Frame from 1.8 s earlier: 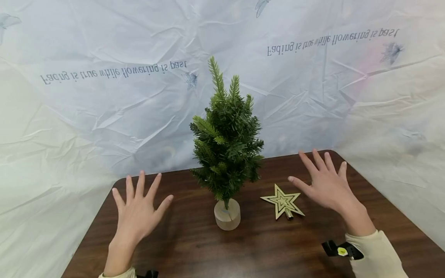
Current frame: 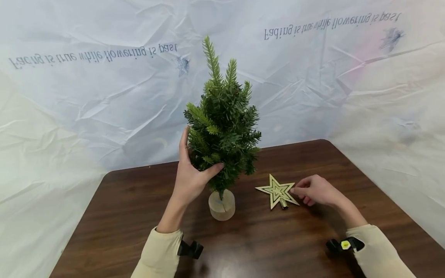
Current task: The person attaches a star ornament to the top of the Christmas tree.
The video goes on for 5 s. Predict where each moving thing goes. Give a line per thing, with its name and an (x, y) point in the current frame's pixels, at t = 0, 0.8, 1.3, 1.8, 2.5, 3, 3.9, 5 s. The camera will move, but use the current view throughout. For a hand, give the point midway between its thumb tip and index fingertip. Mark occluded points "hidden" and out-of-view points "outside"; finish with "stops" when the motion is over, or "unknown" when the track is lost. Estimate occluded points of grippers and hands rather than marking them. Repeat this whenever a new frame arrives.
gold star tree topper: (277, 192) (277, 192) (277, 192) (277, 192) (276, 191) (276, 192) (275, 187) (280, 154)
right hand: (295, 193) (299, 198) (298, 201) (296, 200) (295, 204) (296, 205) (295, 195) (298, 165)

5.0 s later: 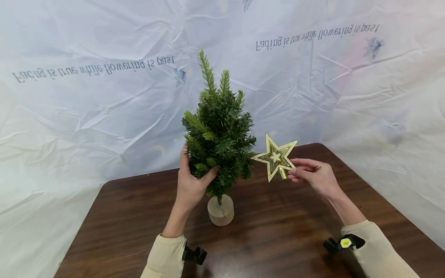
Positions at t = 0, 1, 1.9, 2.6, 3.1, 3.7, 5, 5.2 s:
gold star tree topper: (275, 158) (280, 126) (281, 80) (269, 41) (257, 25) (233, 5) outside outside
right hand: (293, 167) (298, 137) (299, 94) (289, 59) (280, 47) (258, 30) (219, 19) (217, 21)

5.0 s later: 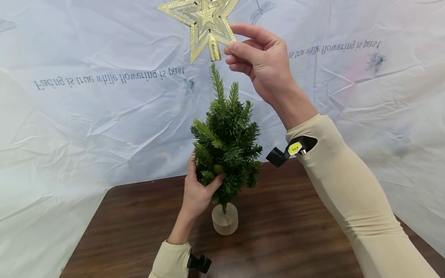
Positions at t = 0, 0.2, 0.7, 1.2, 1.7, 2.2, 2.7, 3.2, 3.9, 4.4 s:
gold star tree topper: (207, 15) (205, 18) (202, 21) (204, 28) (213, 37) (216, 43) (218, 45) (217, 45) (216, 46) (213, 44)
right hand: (231, 35) (229, 37) (227, 39) (228, 46) (236, 53) (238, 61) (241, 64) (239, 67) (238, 68) (235, 65)

